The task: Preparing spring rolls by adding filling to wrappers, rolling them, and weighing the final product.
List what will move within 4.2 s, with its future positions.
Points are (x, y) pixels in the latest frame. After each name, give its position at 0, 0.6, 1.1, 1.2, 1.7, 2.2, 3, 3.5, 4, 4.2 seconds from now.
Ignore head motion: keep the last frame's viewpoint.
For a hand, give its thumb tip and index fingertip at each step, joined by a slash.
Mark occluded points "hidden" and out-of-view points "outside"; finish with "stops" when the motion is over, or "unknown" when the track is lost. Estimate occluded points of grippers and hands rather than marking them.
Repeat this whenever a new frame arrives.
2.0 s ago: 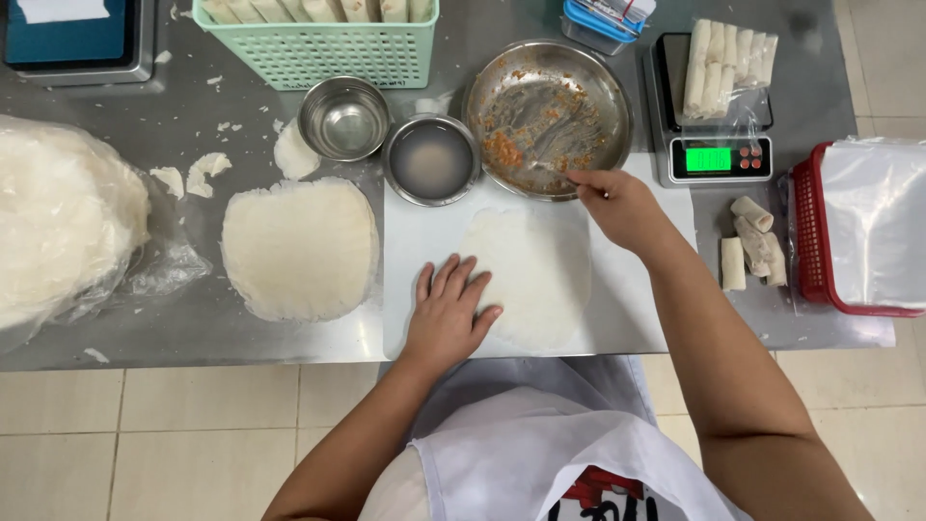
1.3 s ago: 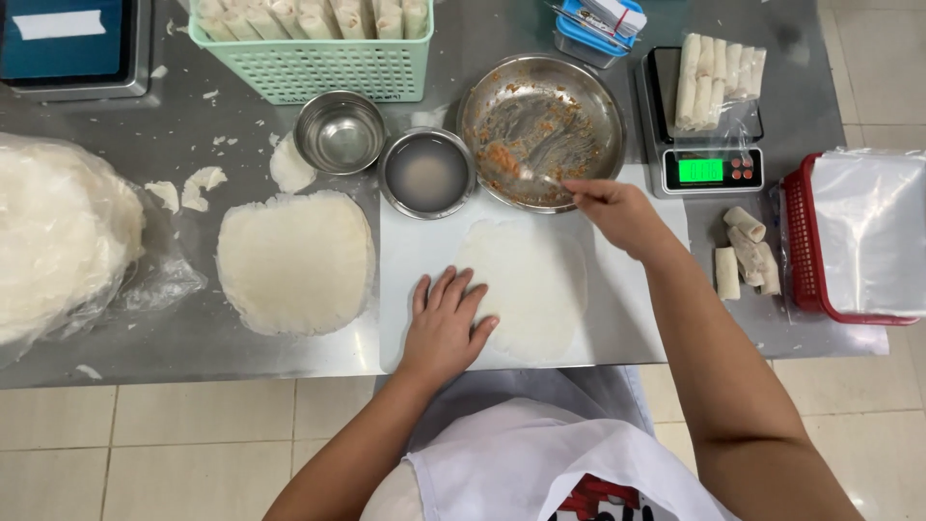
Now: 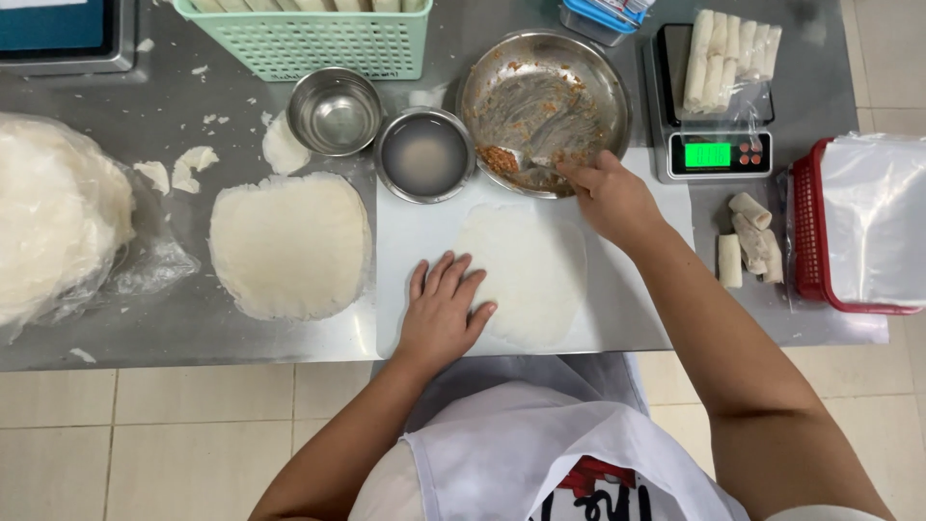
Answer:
metal fork: (550, 166) (547, 163) (554, 192) (578, 191) (575, 314) (635, 231) (555, 178) (559, 169) (567, 153) (562, 144)
portion of orange filling: (498, 159) (506, 141) (501, 161) (525, 157) (519, 298) stops
left hand: (494, 307)/(482, 274) (493, 306)/(482, 274) (494, 307)/(483, 275) (493, 308)/(482, 275) (494, 304)/(483, 273) (488, 239)/(475, 217) (499, 181)/(496, 163) (499, 183)/(493, 166) (503, 185)/(491, 168) (503, 194)/(488, 176)
right hand: (580, 187)/(564, 172) (562, 186)/(554, 171) (579, 205)/(568, 188) (610, 208)/(595, 189) (621, 331)/(610, 325) (670, 261)/(665, 242) (588, 200)/(570, 187) (579, 189)/(566, 176) (585, 172)/(575, 159) (571, 166)/(565, 155)

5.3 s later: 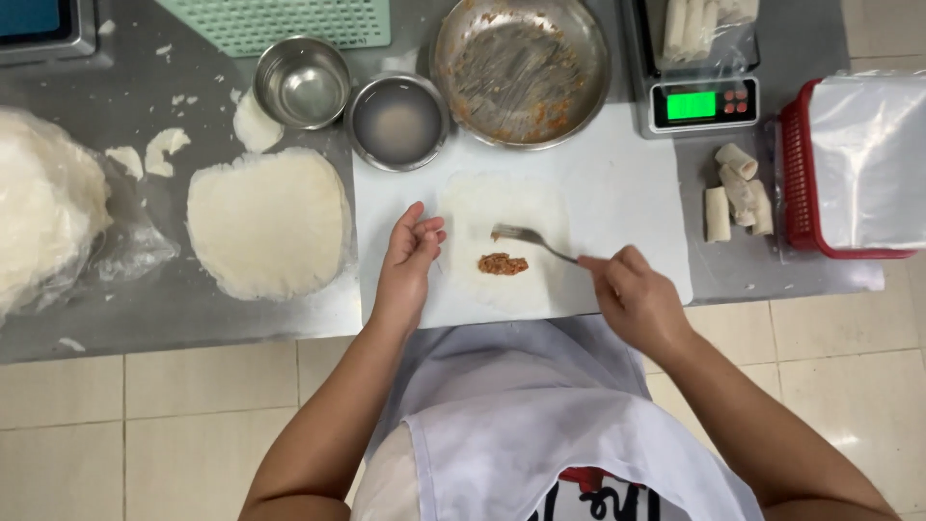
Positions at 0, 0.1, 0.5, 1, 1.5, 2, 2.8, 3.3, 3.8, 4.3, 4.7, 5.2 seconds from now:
metal fork: (557, 253) (555, 258) (599, 173) (607, 65) (576, 94) (552, 121) (553, 132) (535, 272) (586, 246) (592, 85) (593, 98) (579, 268)
left hand: (430, 234)/(419, 205) (438, 224)/(426, 195) (471, 180)/(461, 163) (474, 130)/(478, 129) (461, 130)/(457, 127) (464, 139)/(455, 133) (460, 159)/(450, 150) (468, 256)/(448, 216) (480, 270)/(484, 232) (456, 275)/(445, 241) (459, 271)/(447, 239) (467, 274)/(454, 234)
right hand: (601, 276)/(590, 269) (601, 270)/(587, 262) (653, 191)/(630, 178) (663, 42)/(626, 57) (600, 94)/(578, 91) (581, 129)/(559, 116) (593, 150)/(572, 130) (578, 284)/(554, 271) (631, 263)/(612, 244) (631, 75)/(610, 76) (638, 82)/(619, 91) (613, 282)/(604, 274)

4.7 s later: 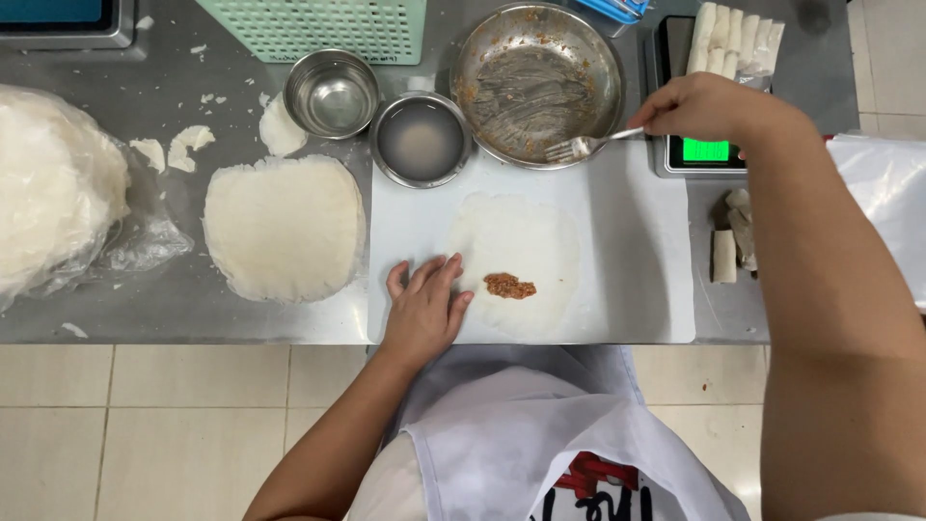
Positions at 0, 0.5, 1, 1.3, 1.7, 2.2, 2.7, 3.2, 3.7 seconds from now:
metal fork: (611, 137) (584, 300) (592, 152) (556, 138) (569, 138) (522, 190) (492, 203) (474, 207) (474, 207)
left hand: (466, 294)/(457, 261) (474, 296)/(465, 256) (467, 310)/(462, 277) (458, 300)/(448, 270) (457, 297)/(444, 268) (455, 294)/(442, 265) stops
right hand: (655, 126)/(636, 132) (617, 316)/(609, 307) (625, 184)/(614, 169) (612, 155)/(609, 145) (590, 172)/(590, 162) (557, 221)/(559, 208) (505, 243)/(506, 217) (382, 372)/(354, 377) (476, 218)/(471, 199)

